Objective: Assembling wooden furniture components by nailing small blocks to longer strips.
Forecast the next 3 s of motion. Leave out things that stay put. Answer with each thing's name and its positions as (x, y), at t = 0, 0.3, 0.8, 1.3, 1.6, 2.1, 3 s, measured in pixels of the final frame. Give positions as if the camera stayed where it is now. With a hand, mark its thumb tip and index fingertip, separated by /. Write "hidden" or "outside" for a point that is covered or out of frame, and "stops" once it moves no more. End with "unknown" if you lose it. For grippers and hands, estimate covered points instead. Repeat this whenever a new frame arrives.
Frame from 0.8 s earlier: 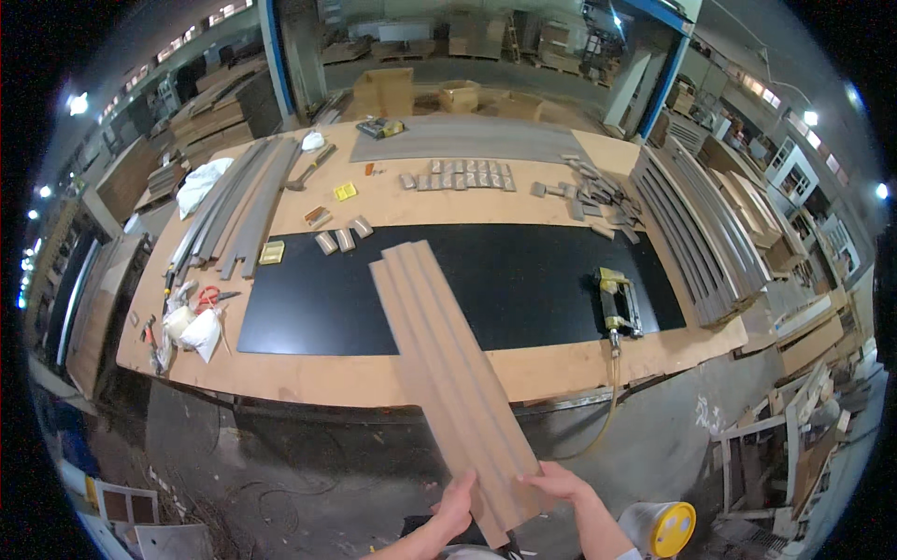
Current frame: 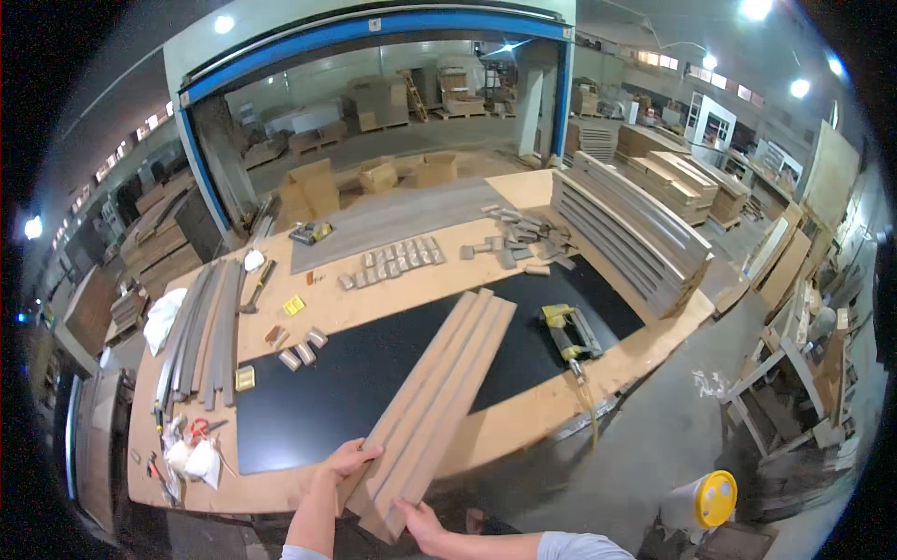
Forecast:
bundle of long wooden strips: (437, 396) (423, 380) (415, 373) (399, 390) (398, 391) (387, 383) (372, 407)
left hand: (383, 447)/(380, 444) (357, 431)/(340, 428) (373, 443)/(354, 406) (368, 499)/(332, 465) (368, 499)/(344, 468) (326, 462)/(316, 442) (315, 440)/(300, 418)
right hand: (396, 498)/(393, 500) (361, 478)/(362, 485) (367, 485)/(382, 514) (377, 401)/(374, 381) (386, 400)/(380, 382) (383, 397)/(375, 365) (464, 357)/(476, 335)

